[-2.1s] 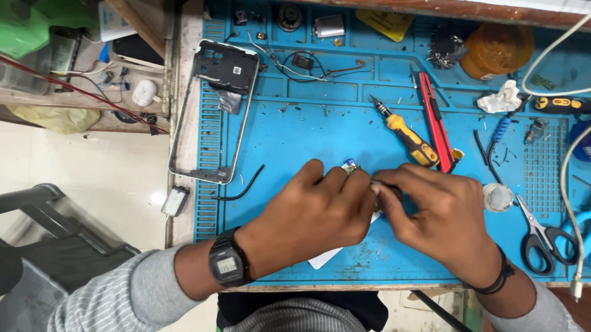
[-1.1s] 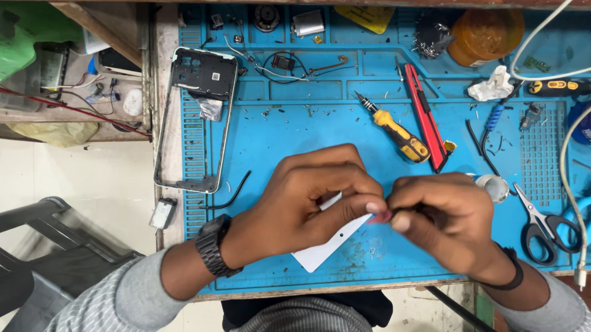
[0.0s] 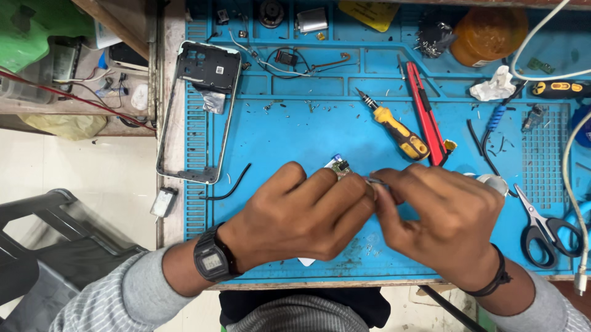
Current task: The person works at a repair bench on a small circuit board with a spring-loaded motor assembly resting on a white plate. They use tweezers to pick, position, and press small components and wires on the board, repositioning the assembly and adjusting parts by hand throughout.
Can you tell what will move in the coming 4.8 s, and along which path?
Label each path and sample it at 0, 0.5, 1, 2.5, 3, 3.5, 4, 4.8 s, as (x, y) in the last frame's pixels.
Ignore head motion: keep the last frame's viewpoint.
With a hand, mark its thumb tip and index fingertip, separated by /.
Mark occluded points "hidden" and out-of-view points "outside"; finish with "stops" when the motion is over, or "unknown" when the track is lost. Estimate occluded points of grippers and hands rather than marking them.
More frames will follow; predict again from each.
black tweezers: (388, 188) (392, 229) (405, 219) (391, 183) (393, 188) (393, 186) (393, 181) (394, 179)
pink rubber band: (369, 218) (361, 243) (394, 230) (357, 148) (376, 165) (370, 173) (363, 167) (356, 152)
left hand: (355, 188)/(351, 188) (374, 226)/(372, 225) (383, 229)/(381, 223) (360, 174)/(358, 164) (369, 187)/(369, 172) (373, 192)/(364, 181) (371, 191)/(373, 174) (370, 172)/(366, 170)
right hand: (379, 180)/(382, 180) (383, 236)/(387, 223) (409, 231)/(396, 227) (386, 196)/(383, 172) (416, 190)/(399, 216) (419, 186)/(401, 206) (407, 187)/(395, 193) (389, 185)/(399, 176)

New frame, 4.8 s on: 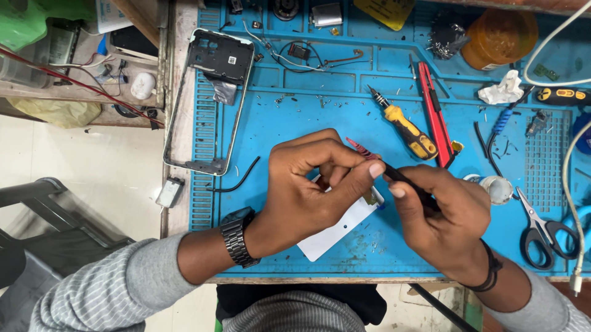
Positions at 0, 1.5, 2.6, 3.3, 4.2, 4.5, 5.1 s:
black tweezers: (399, 178) (406, 191) (392, 187) (399, 191) (391, 177) (380, 159) (387, 137)
pink rubber band: (362, 150) (383, 175) (358, 174) (355, 165) (352, 145) (348, 125) (365, 113)
left hand: (377, 170)/(372, 168) (382, 199)/(382, 192) (386, 189)/(367, 186) (381, 182)/(368, 178) (374, 167)/(360, 167) (365, 145)/(348, 154) (375, 134)/(372, 132)
right hand: (392, 184)/(403, 175) (417, 191)/(406, 185) (392, 192)/(403, 176) (385, 195)/(406, 181) (375, 197)/(405, 170) (380, 181)/(388, 150) (391, 146)/(384, 133)

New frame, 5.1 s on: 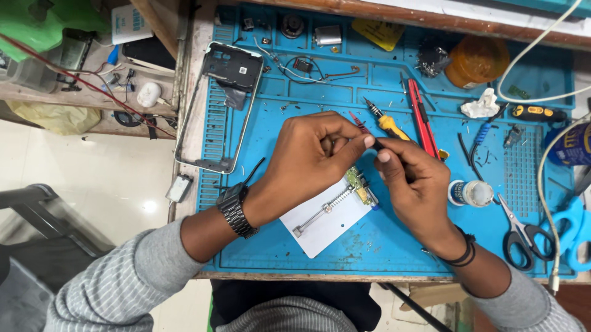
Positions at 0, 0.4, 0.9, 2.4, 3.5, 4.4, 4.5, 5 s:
black tweezers: (380, 147) (383, 133) (419, 124) (398, 167) (387, 171) (377, 179) (373, 174) (403, 155)
pink rubber band: (359, 124) (369, 110) (434, 64) hidden hidden hidden hidden hidden
left hand: (369, 142)/(366, 141) (374, 155)/(375, 126) (378, 165)/(366, 122) (353, 121)/(350, 83) (381, 172)/(382, 156) (372, 169)/(371, 160) (373, 171)/(375, 159) (384, 191)/(380, 185)
right hand: (383, 156)/(377, 144) (390, 143)/(379, 133) (428, 137)/(409, 125) (411, 171)/(388, 163) (397, 175)/(382, 170) (381, 177)/(369, 174) (384, 174)/(370, 172) (417, 153)/(392, 149)

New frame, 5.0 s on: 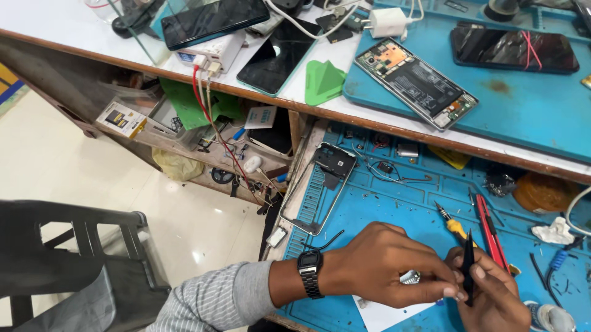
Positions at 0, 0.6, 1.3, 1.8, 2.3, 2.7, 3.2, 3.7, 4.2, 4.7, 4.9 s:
black tweezers: (468, 267) (468, 257) (459, 255) (459, 254) (460, 259) (458, 261) (458, 258) (458, 259) (454, 257) (445, 257) (443, 258)
left hand: (445, 294)/(441, 288) (446, 309)/(445, 299) (448, 311)/(445, 297) (445, 310)/(441, 297) (448, 293)/(437, 284) (447, 296)/(435, 286) (449, 298)/(430, 288) (448, 303)/(435, 292) (444, 305)/(441, 296) (436, 279)/(428, 268) (445, 274)/(425, 260)
right hand: (484, 269)/(456, 258) (479, 254)/(457, 250) (466, 250)/(447, 245) (463, 255)/(445, 247) (466, 259)/(452, 247) (465, 261)/(450, 249) (466, 257)/(452, 246) (464, 255)/(451, 245) (461, 258)/(449, 247) (453, 263)/(447, 249) (447, 265)/(444, 250)

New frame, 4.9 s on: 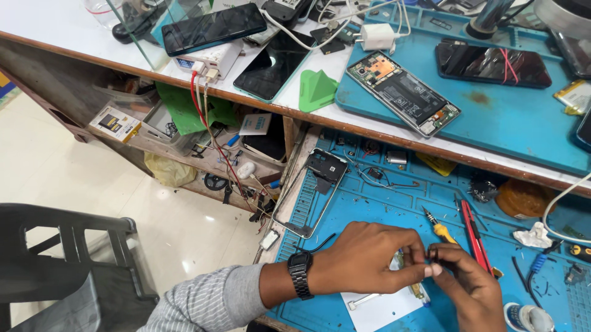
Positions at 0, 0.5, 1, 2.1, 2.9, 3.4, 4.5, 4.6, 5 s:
black tweezers: (431, 263) (428, 266) (432, 276) (438, 285) (435, 290) (428, 296) (427, 294) (425, 296) (412, 280)
left hand: (432, 277)/(414, 265) (430, 279)/(425, 262) (427, 279)/(428, 262) (429, 290)/(427, 267) (428, 292)/(423, 275) (424, 291)/(413, 284) (425, 282)/(418, 272) (422, 283)/(416, 275) (403, 268)/(396, 254)
right hand: (436, 271)/(432, 256) (428, 284)/(434, 264) (427, 291)/(436, 272) (454, 290)/(432, 264) (444, 300)/(430, 280) (435, 310)/(428, 295) (434, 313)/(430, 295) (434, 313)/(429, 295) (420, 301)/(410, 293)

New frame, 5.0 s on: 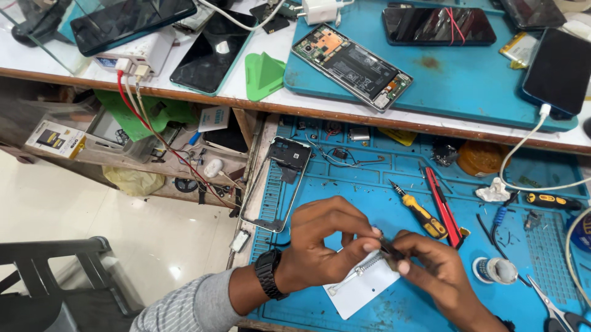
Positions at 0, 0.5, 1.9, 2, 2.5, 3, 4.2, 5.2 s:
black tweezers: (392, 251) (456, 237) (438, 266) (436, 264) (432, 255) (424, 254) (442, 262) (408, 235)
left hand: (379, 244)/(371, 231) (385, 240)/(388, 236) (362, 290)/(375, 241) (361, 290)/(374, 241) (357, 278)/(373, 242) (358, 281)/(373, 245) (345, 302)/(339, 282) (338, 265)/(328, 257)
right hand: (402, 268)/(392, 261) (497, 249)/(471, 238) (405, 260)/(408, 258) (404, 259)/(408, 257) (406, 253)/(402, 254) (382, 267)/(384, 257) (384, 268)/(393, 259) (379, 245)/(387, 244)

